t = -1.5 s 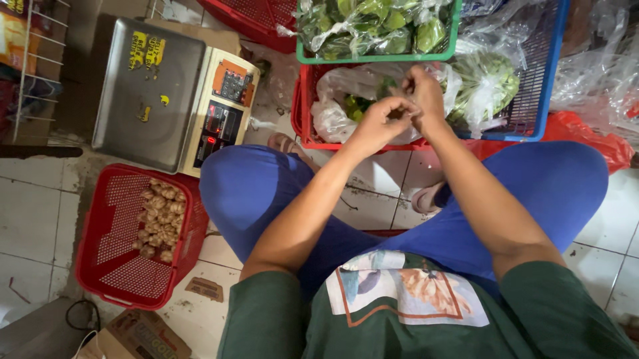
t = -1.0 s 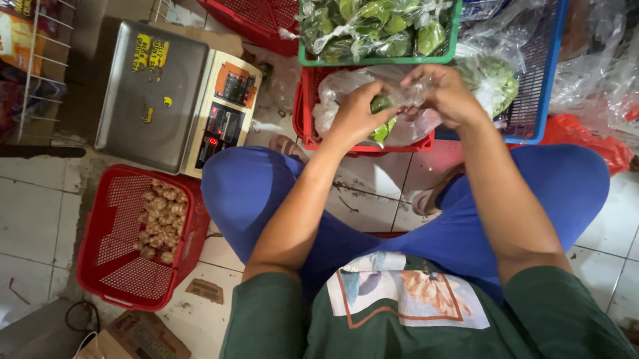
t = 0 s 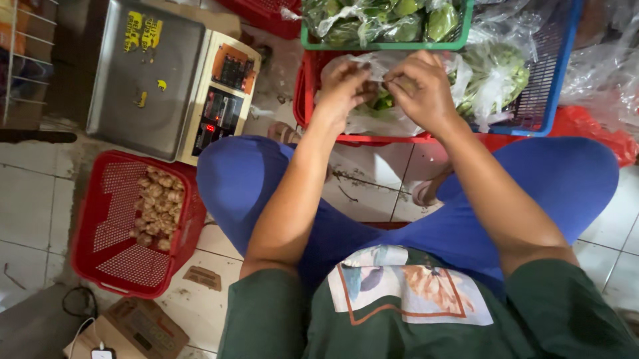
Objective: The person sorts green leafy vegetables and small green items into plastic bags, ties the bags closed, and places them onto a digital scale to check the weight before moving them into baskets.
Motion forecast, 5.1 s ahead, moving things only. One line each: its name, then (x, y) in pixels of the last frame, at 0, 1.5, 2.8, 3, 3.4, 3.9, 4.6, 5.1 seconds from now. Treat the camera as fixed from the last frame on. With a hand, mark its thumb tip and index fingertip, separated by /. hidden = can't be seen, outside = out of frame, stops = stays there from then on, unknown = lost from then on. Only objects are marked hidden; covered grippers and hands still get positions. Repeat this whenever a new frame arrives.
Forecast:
small clear bag of green leaves: (377, 92) (390, 76) (378, 88) (382, 89) (388, 92) (397, 87) (405, 88) (405, 111)
left hand: (366, 72)/(365, 68) (389, 70)/(391, 61) (364, 68)/(362, 60) (372, 70)/(372, 60) (388, 69)/(394, 59) (394, 66)/(398, 53) (401, 97)/(403, 76) (418, 101)/(413, 96)
right hand: (391, 86)/(391, 80) (410, 79)/(405, 62) (415, 81)/(417, 74) (422, 61)/(429, 54) (398, 81)/(397, 71) (404, 75)/(407, 67) (429, 94)/(436, 77) (439, 69)/(437, 73)

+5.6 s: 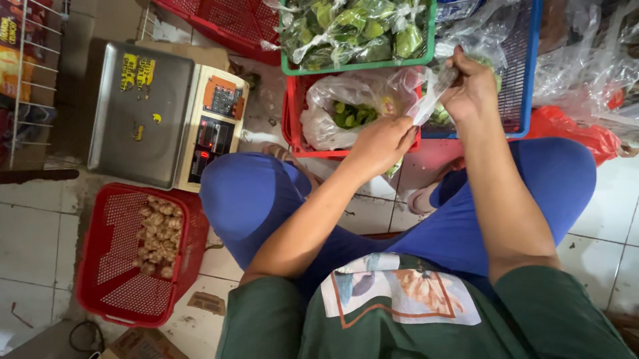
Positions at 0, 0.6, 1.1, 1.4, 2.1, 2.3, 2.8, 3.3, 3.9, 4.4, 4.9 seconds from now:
small clear bag of green leaves: (407, 135) (369, 148) (385, 109) (391, 90) (385, 111) (385, 100) (390, 102) (387, 119) (387, 124) (394, 129) (395, 133)
left hand: (414, 131)/(408, 130) (388, 128)/(388, 131) (376, 115)/(380, 106) (365, 94)/(361, 86) (380, 107)/(378, 101) (371, 101)/(370, 98) (376, 105)/(375, 98) (379, 121)/(375, 116) (370, 112)/(369, 108) (381, 121)/(380, 112) (384, 119)/(390, 104)
right hand: (460, 52)/(458, 50) (400, 129)/(392, 111) (409, 89)/(406, 114) (385, 122)/(382, 129) (392, 104)/(388, 99) (383, 117)/(383, 105) (385, 116)/(387, 108) (389, 118)/(390, 112) (392, 122)/(384, 111) (391, 120)/(391, 106) (396, 111)/(404, 108)

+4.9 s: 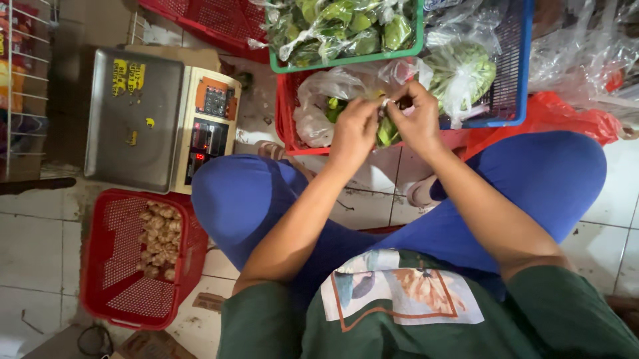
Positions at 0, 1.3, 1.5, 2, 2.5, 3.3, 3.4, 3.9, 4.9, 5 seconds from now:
small clear bag of green leaves: (386, 126) (373, 132) (375, 136) (383, 136) (364, 94) (375, 32) stops
white plastic bag of loose leaves: (337, 105) (337, 105) (337, 105) (337, 105) (337, 105) (337, 105) (337, 105) (366, 95) (352, 107) (351, 104)
left hand: (376, 112)/(382, 96) (393, 116)/(380, 96) (393, 117)/(389, 107) (391, 123)/(389, 121) (377, 97)/(362, 81) (369, 90)/(352, 70) (370, 93)/(358, 76) (395, 117)/(391, 99) (365, 147)/(359, 139) (345, 132)/(350, 129)
right hand: (389, 103)/(396, 99) (386, 110)/(385, 105) (390, 103)/(393, 107) (414, 80)/(412, 78) (382, 112)/(379, 91) (410, 20)/outside (441, 35)/(445, 18) (467, 111)/(465, 105) (442, 79)/(443, 67) (426, 86)/(426, 73)

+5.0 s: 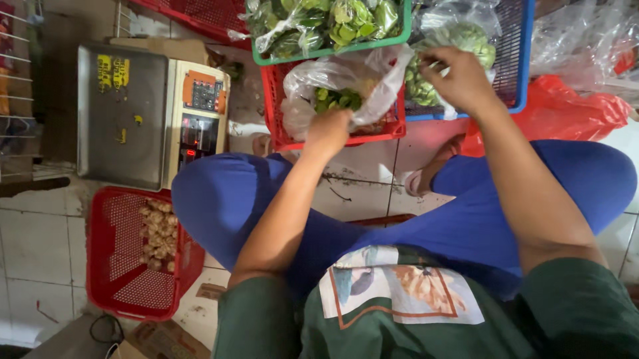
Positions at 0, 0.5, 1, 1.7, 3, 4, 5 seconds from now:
white plastic bag of loose leaves: (343, 94) (276, 82) (290, 85) (371, 79) (362, 75) (334, 96) (256, 96)
yellow and red packet: hidden (380, 95) (380, 95) (380, 95) (380, 95) hidden (369, 106)
large clear bag of pale green vegetables: (455, 56) (455, 56) (455, 56) (455, 56) hidden (461, 43) (461, 43)
left hand: (342, 122)/(347, 118) (209, 98)/(205, 81) (256, 103)/(250, 82) (364, 107)/(368, 88) (383, 107)/(373, 93) (337, 93)/(301, 40) (238, 68)/(192, 49)
right hand: (424, 71)/(424, 58) (402, 91)/(402, 77) (416, 89)/(414, 77) (482, 82)/(483, 81) unknown

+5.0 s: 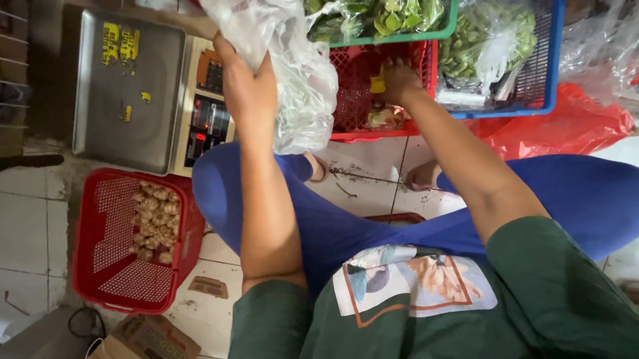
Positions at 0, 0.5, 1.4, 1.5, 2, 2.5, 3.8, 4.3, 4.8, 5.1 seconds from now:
white plastic bag of loose leaves: (290, 82) (296, 75) (410, 90) (408, 88) (419, 90) (399, 86) (380, 94) stops
yellow and red packet: (385, 98) (390, 99) (494, 83) (495, 77) (525, 64) stops
shallow red plastic tray basket: (367, 90) (367, 90) (367, 90) (367, 90) (367, 90) (367, 90) (361, 64) (348, 44) (336, 24) (303, 6)
large clear bag of pale green vegetables: (487, 42) (487, 42) (487, 42) (487, 42) (498, 31) (499, 23) stops
left hand: (266, 49)/(216, 25) (264, 46)/(219, 29) (361, 66)/(346, 49) (366, 69)/(346, 52) (387, 98)/(376, 72) (369, 89)/(359, 65) (284, 56)/(278, 49) unknown
right hand: (375, 103)/(379, 69) (385, 103)/(383, 77) (471, 95)/(499, 61) (474, 90)/(502, 56) (446, 57)/(443, 31) (486, 55)/(491, 43) (448, 33)/(447, 17) unknown

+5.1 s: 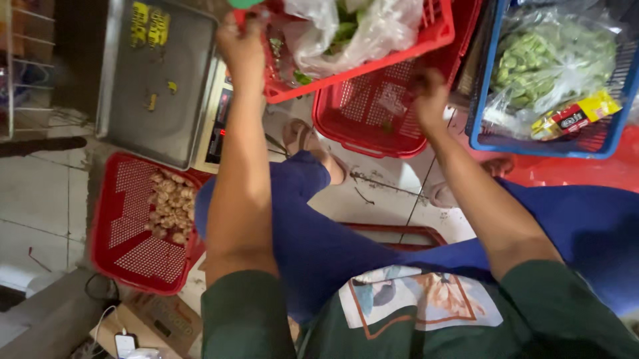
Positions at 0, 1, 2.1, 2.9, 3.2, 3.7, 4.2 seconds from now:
shallow red plastic tray basket: (351, 34) (363, 44) (405, 156) (478, 167) stops
green basket of bagged leaves: (246, 3) (246, 3) (246, 3) (246, 3) (399, 16) outside (592, 19)
small empty clear plastic bag: (392, 100) (438, 118) (440, 119) (438, 132) (430, 156) (433, 159) (425, 188)
left hand: (256, 20)/(254, 13) (275, 46)/(272, 35) (329, 111)/(295, 92) (421, 135)/(420, 134) (427, 139)/(425, 134) (421, 142)/(423, 134) (433, 167)/(420, 163)
right hand: (416, 86)/(412, 80) (462, 113)/(463, 108) (462, 111)/(452, 118) (462, 122)/(464, 113) (489, 55)/(500, 47) (555, 29)/(564, 32) outside

